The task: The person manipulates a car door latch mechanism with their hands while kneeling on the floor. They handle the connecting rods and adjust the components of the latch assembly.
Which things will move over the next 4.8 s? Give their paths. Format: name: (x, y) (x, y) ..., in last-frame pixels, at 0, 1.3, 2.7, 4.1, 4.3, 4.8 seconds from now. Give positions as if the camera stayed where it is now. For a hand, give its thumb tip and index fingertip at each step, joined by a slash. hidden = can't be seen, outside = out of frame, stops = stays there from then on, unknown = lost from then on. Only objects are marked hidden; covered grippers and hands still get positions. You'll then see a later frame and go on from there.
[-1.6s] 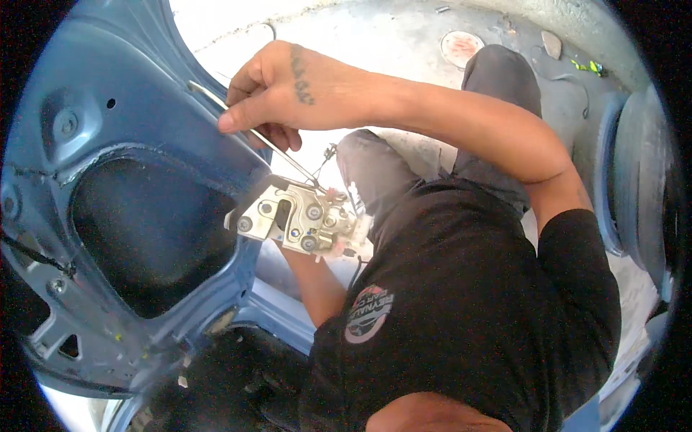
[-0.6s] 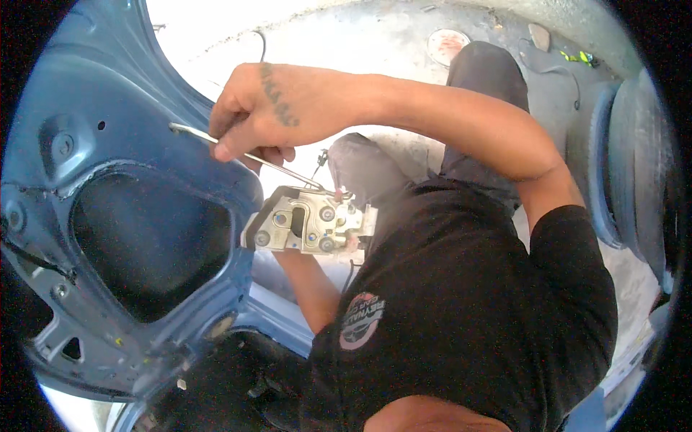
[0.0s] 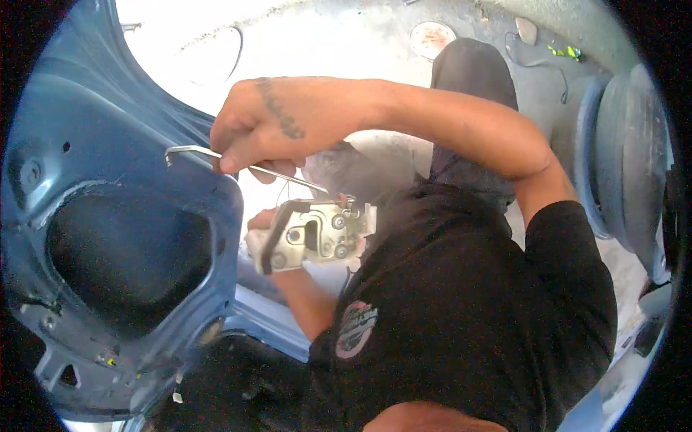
car door latch assembly with rod and cables: (311, 233) (430, 138) (448, 132) (448, 125) stops
left hand: (291, 213)/(292, 209) (408, 173)/(414, 147) (434, 153)/(448, 129) (425, 145)/(439, 119) (426, 144)/(439, 119) (429, 149)/(442, 122)
right hand: (231, 173)/(251, 174) (369, 84)/(372, 88) (458, 75)/(448, 72) (475, 108)/(467, 100) (477, 119)/(467, 106) (479, 141)/(463, 128)

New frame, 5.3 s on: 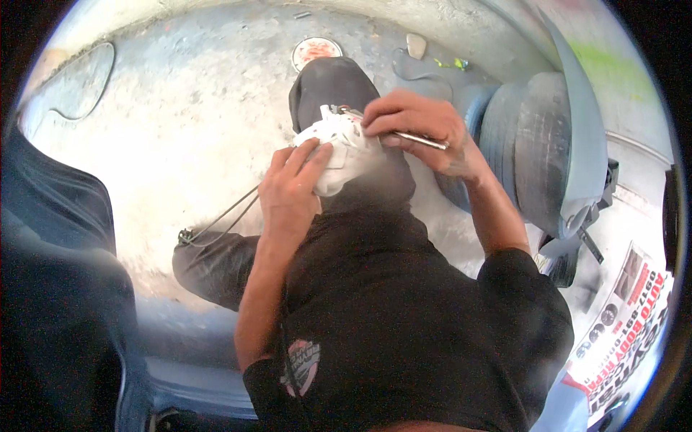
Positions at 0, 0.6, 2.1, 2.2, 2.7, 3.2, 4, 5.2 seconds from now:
left hand: (311, 174)/(327, 146) (313, 176)/(332, 148) (321, 190)/(339, 164) (320, 190)/(339, 163) (318, 189)/(336, 162) (326, 185)/(338, 166) (331, 188)/(335, 167) (331, 183)/(336, 161)
right hand: (385, 142)/(374, 130) (390, 127)/(381, 117) (385, 209)/(367, 191) (386, 209)/(367, 192) (381, 197)/(368, 182) (380, 196)/(366, 175) (381, 200)/(370, 178) (384, 188)/(377, 172)

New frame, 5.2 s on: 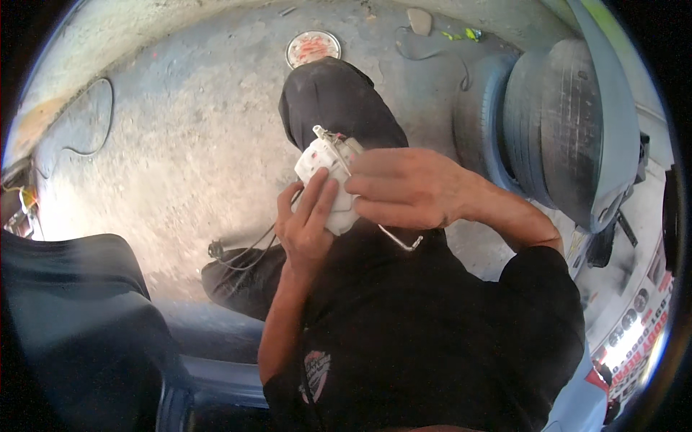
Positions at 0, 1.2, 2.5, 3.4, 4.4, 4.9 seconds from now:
left hand: (333, 202)/(333, 181) (339, 203)/(332, 173) (348, 203)/(338, 165) (334, 201)/(336, 160) (327, 200)/(336, 164) (338, 199)/(341, 159)
right hand: (382, 211)/(368, 201) (375, 238)/(359, 229) (376, 229)/(366, 213) (369, 192)/(353, 179) (379, 206)/(362, 189) (375, 191)/(368, 176)

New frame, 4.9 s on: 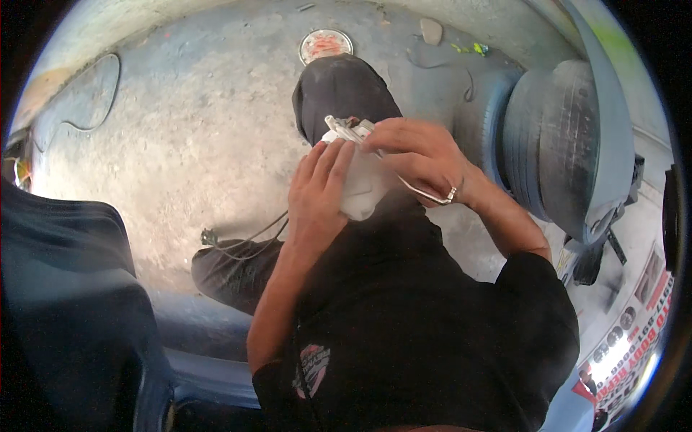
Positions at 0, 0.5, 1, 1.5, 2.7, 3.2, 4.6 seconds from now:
car door latch assembly with rod and cables: (355, 167) (347, 151) (348, 152) (353, 150) (282, 116) (274, 115) (375, 152)
left hand: (345, 191)/(353, 150) (337, 169)/(345, 139) (342, 160)/(312, 120) (332, 124)/(327, 134) (255, 96)/(267, 90) (254, 82)/(266, 72) (365, 179)/(373, 143)
right hand: (388, 181)/(385, 164) (387, 180)/(379, 166) (391, 200)/(377, 188) (385, 174)/(376, 171) (289, 116)/(253, 104) (272, 99)/(237, 100) (346, 137)/(351, 122)

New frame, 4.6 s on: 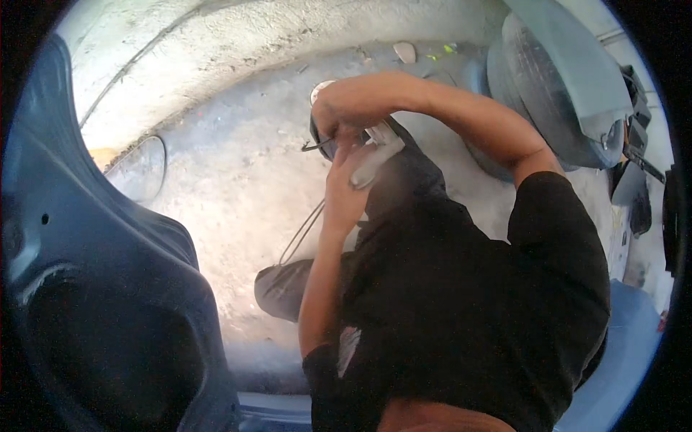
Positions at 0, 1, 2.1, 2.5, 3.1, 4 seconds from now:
car door latch assembly with rod and cables: (373, 149) (362, 164) (318, 177) (303, 176) (293, 176) (308, 171)
left hand: (377, 175)/(371, 145) (366, 184)/(354, 157) (329, 202)/(303, 186) (306, 204)/(289, 187) (301, 210)/(273, 177) (320, 191)/(302, 169)
right hand: (346, 142)/(347, 132) (369, 102)/(357, 98) (325, 140)/(323, 134) (318, 144)/(310, 138) (317, 139)/(304, 135) (329, 172)/(291, 144)

